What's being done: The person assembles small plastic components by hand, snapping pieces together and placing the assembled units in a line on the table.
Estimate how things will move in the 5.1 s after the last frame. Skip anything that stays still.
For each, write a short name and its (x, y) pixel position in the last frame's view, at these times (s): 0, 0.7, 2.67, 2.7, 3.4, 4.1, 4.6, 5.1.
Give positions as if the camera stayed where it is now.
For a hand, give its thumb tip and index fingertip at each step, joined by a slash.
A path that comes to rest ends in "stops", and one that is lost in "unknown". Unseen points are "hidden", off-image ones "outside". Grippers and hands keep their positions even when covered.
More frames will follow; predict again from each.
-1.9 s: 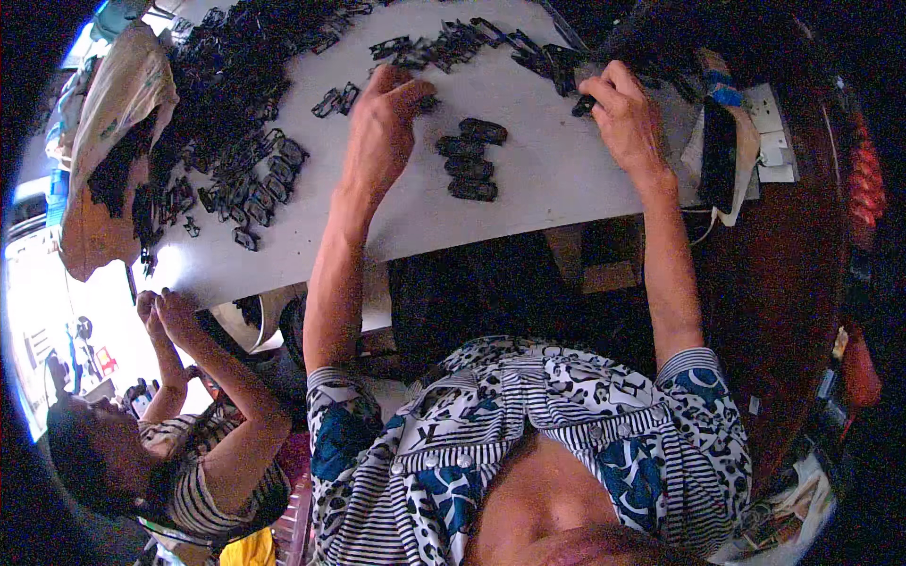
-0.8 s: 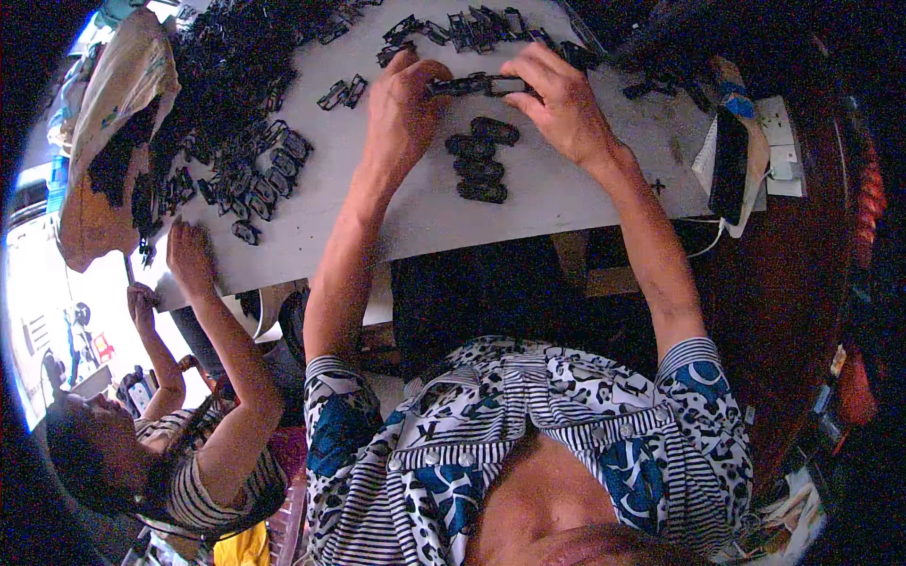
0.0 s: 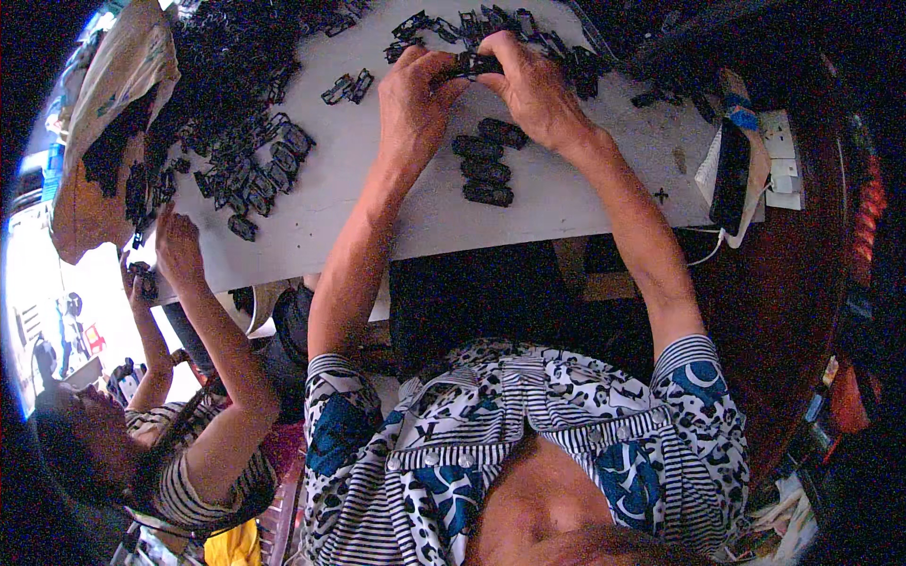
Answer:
black plastic frame insert: (462, 68) (479, 76) (479, 90) (479, 90) (478, 94) stops
black plastic clip shell: (484, 64) (506, 56) (575, 31) (576, 28) (504, 68) (493, 54) (492, 91) (486, 95)
left hand: (461, 82)/(454, 61) (473, 75)/(467, 73) (474, 50)/(471, 47) (475, 50)/(471, 47) (470, 101)/(472, 77) (473, 55)/(468, 53) (463, 104)/(463, 78) (466, 105)/(468, 83)
right hand: (477, 76)/(488, 51) (494, 64)/(505, 47) (585, 27)/(571, 22) (587, 28)/(574, 21) (519, 66)/(513, 51) (492, 65)/(491, 36) (501, 104)/(497, 75) (505, 106)/(508, 87)

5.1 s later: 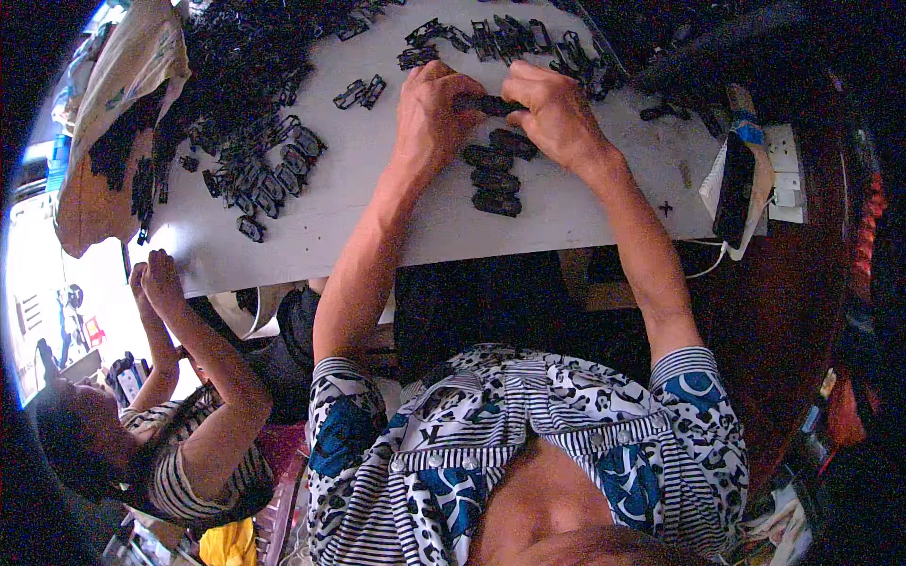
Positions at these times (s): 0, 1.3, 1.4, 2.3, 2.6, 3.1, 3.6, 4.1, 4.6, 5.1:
row of assembled black plastic clips: (495, 171) (495, 171) (495, 171) (495, 171) (495, 171) (495, 171) (495, 171) (495, 171) (495, 171) (467, 171)
black plastic frame insert: (481, 105) (501, 119) (501, 119) (501, 119) (501, 119) (501, 119) (501, 119) (501, 119) (501, 119) (483, 136)
black plastic clip shell: (495, 105) (501, 119) (501, 119) (501, 119) (501, 119) (501, 119) (501, 119) (501, 119) (501, 119) (483, 136)
black plastic frame insert: hidden (448, 88) (445, 86) (463, 88) (460, 92) (483, 97) (473, 86) (479, 86) (505, 93) (485, 113)
black plastic clip shell: hidden (548, 33) (542, 45) (514, 85) (514, 86) (505, 77) (505, 84) (493, 87) (507, 95) (484, 119)
left hand: (475, 113)/(477, 91) (439, 92)/(441, 77) (433, 89)/(431, 74) (444, 107)/(459, 95) (438, 122)/(453, 110) (461, 107)/(466, 78) (477, 102)/(474, 74) (477, 104)/(477, 75) (460, 192)/(459, 159) (482, 201)/(485, 173)
right hand: (513, 115)/(517, 97) (540, 35)/(545, 17) (526, 51)/(532, 25) (507, 96)/(511, 71) (511, 95)/(515, 72) (507, 87)/(505, 62) (508, 93)/(503, 67) (510, 88)/(505, 70) (520, 98)/(517, 79) (496, 158)/(459, 129)

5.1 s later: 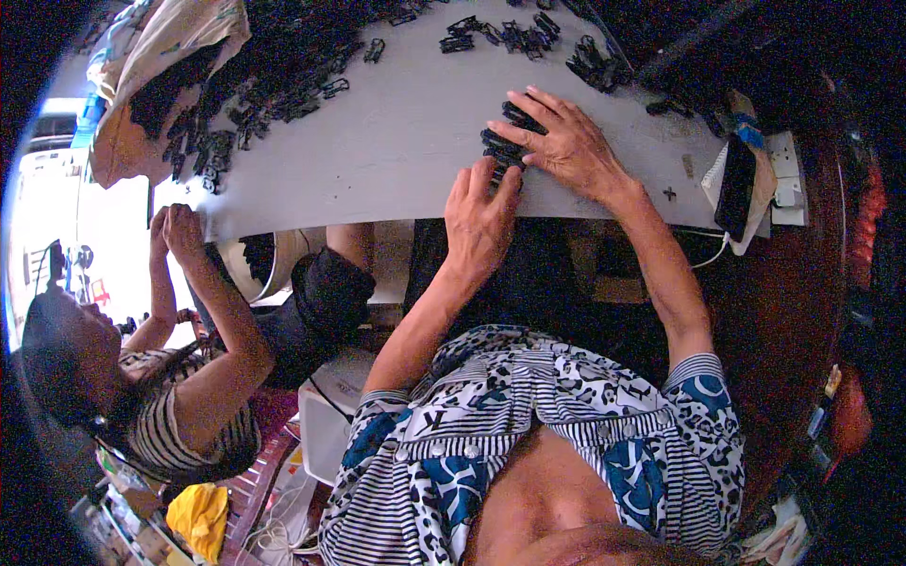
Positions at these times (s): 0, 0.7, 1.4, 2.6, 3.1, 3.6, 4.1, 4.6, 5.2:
row of assembled black plastic clips: (503, 150) (295, 146) (286, 162) stops
black plastic clip shell: (518, 127) (417, 126) (307, 139) stops
black plastic clip shell: (521, 113) (426, 114) (325, 129) stops
black plastic frame insert: hidden hidden (489, 90) (502, 124) (500, 132) (504, 142) (497, 136) (500, 138) (521, 149)
black plastic clip shell: hidden hidden (512, 86) (572, 113) (575, 118) (574, 122) (522, 129) (508, 137) (521, 149)
left hand: (509, 195)/(515, 167) (311, 164)/(301, 144) (491, 107)/(484, 86) (492, 117)/(500, 110) (473, 106)/(503, 99) (491, 151)/(506, 138) (497, 152)/(496, 127) (505, 157)/(503, 128) (469, 103)/(490, 86)
right hand: (526, 157)/(496, 124) (321, 154)/(303, 112) (506, 95)/(509, 82) (563, 114)/(564, 97) (586, 112)/(569, 95) (583, 130)/(567, 111) (523, 146)/(520, 118) (521, 141)/(524, 135) (609, 81)/(599, 65)

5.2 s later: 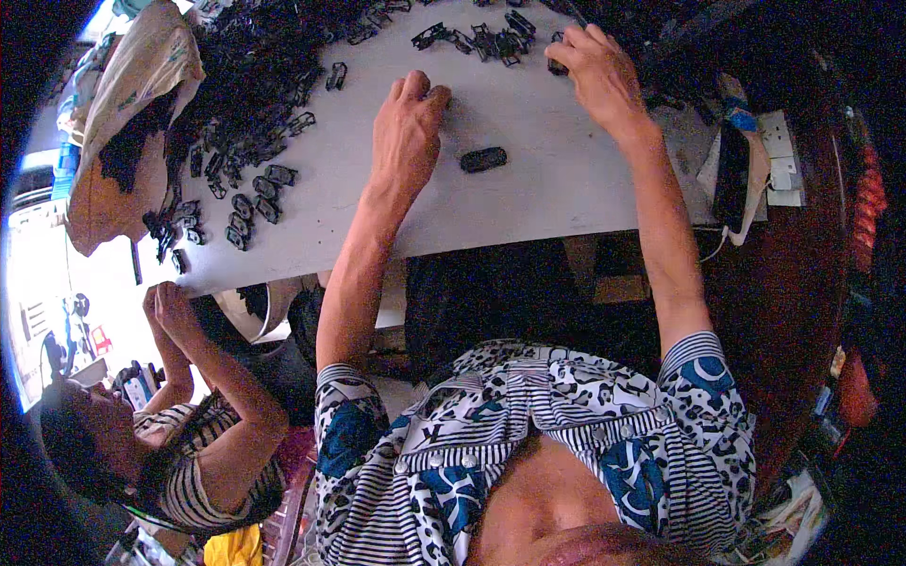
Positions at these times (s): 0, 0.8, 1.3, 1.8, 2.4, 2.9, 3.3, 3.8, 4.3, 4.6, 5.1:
black plastic frame insert: (442, 99) (454, 113) (457, 114) (438, 117) (476, 138) stops
black plastic clip shell: (558, 54) (516, 94) (465, 89) (462, 112) (476, 138) stops
black plastic frame insert: hidden hidden hidden hidden (428, 40) (430, 47) (422, 44) (432, 41) (450, 78) (459, 72) (437, 80)
black plastic clip shell: hidden hidden hidden hidden hidden hidden (517, 19) (505, 38) (487, 65) (496, 61) (541, 8)
left hand: (427, 111)/(446, 90) (456, 116)/(450, 89) (459, 94)/(453, 91) (446, 130)/(444, 103) (422, 101)/(418, 76) (419, 58)/(415, 49) (405, 58)/(401, 60) (417, 51)/(421, 56) (417, 68)/(431, 73) (454, 61)/(462, 63) (429, 76)/(437, 75)
right hand: (570, 65)/(558, 50) (519, 72)/(497, 76) (469, 106)/(467, 75) (480, 121)/(469, 99) (519, 115)/(510, 97) (530, 93)/(534, 83) (516, 20)/(523, 11) (474, 49)/(459, 13) (469, 84)/(452, 69) (474, 81)/(461, 61) (521, 20)/outside

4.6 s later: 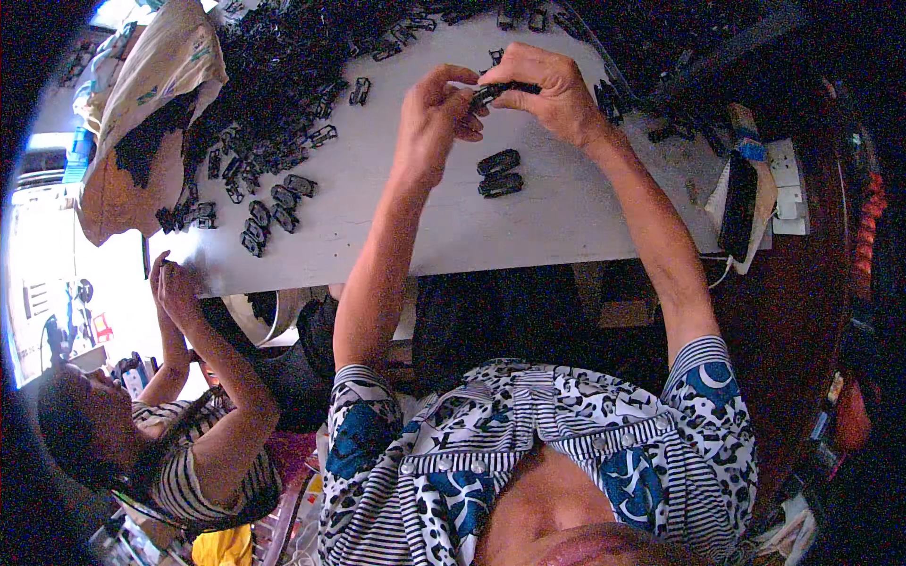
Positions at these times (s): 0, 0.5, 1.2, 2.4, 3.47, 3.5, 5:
black plastic frame insert: (483, 96) (461, 102) hidden (483, 131) (488, 130) (489, 131) (486, 151)
black plastic clip shell: (518, 88) (563, 37) (551, 91) (567, 160) (500, 129) (498, 130) (486, 151)
left hand: (478, 85)/(485, 87) (453, 98)/(460, 97) (510, 121)/(507, 113) (461, 140)/(465, 114) (488, 146)/(488, 119) (488, 146)/(488, 119) (463, 97)/(458, 88)
right hand: (496, 105)/(485, 85) (543, 49)/(539, 26) (545, 71)/(518, 67) (574, 168)/(546, 128) (518, 140)/(514, 121) (518, 140)/(513, 121) (531, 94)/(522, 86)

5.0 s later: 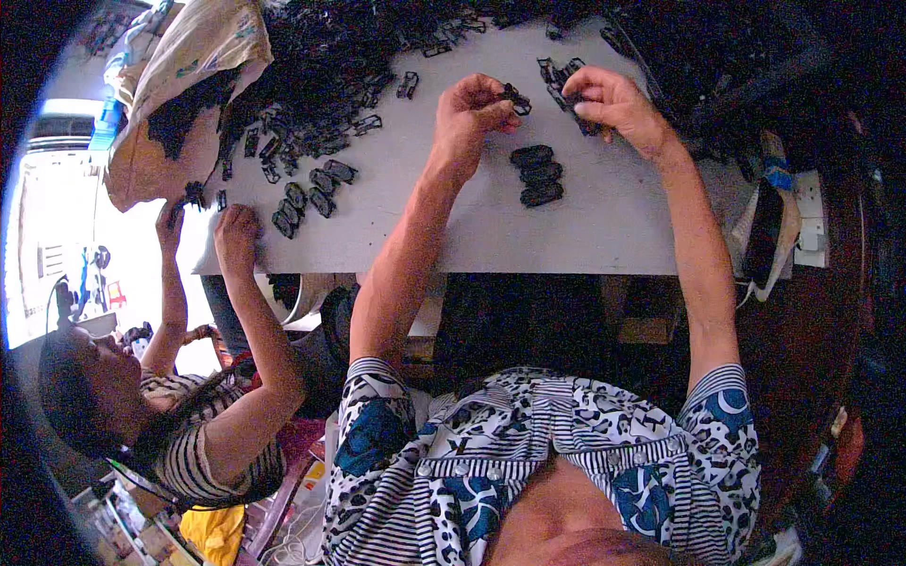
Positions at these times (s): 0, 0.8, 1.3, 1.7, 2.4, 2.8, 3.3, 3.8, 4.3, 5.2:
black plastic frame insert: (515, 99) (522, 122) (530, 128) (530, 128) (516, 127) (541, 127) (554, 146) stops
black plastic clip shell: (578, 108) (585, 119) (540, 98) (549, 109) (541, 124) (543, 125) (554, 146) stops
black plastic frame insert: hidden hidden hidden hidden hidden hidden (487, 96) (533, 110) (523, 110) (532, 149)
black plastic clip shell: hidden hidden hidden hidden hidden hidden (572, 25) (540, 85) (546, 109) (532, 149)
left hand: (508, 102)/(503, 92) (503, 135)/(507, 109) (537, 104)/(531, 101) (511, 134)/(509, 108) (514, 138)/(516, 116) (486, 118)/(483, 100) (467, 100)/(472, 86) (513, 118)/(509, 96) (525, 125)/(520, 101) (527, 79)/(547, 70)
right hand: (575, 106)/(567, 96) (589, 123)/(580, 98) (550, 107)/(538, 80) (549, 120)/(544, 92) (551, 137)/(549, 114) (550, 133)/(553, 117) (576, 18)/(577, 21) (545, 98)/(540, 71) (552, 116)/(551, 95) (574, 8)/outside

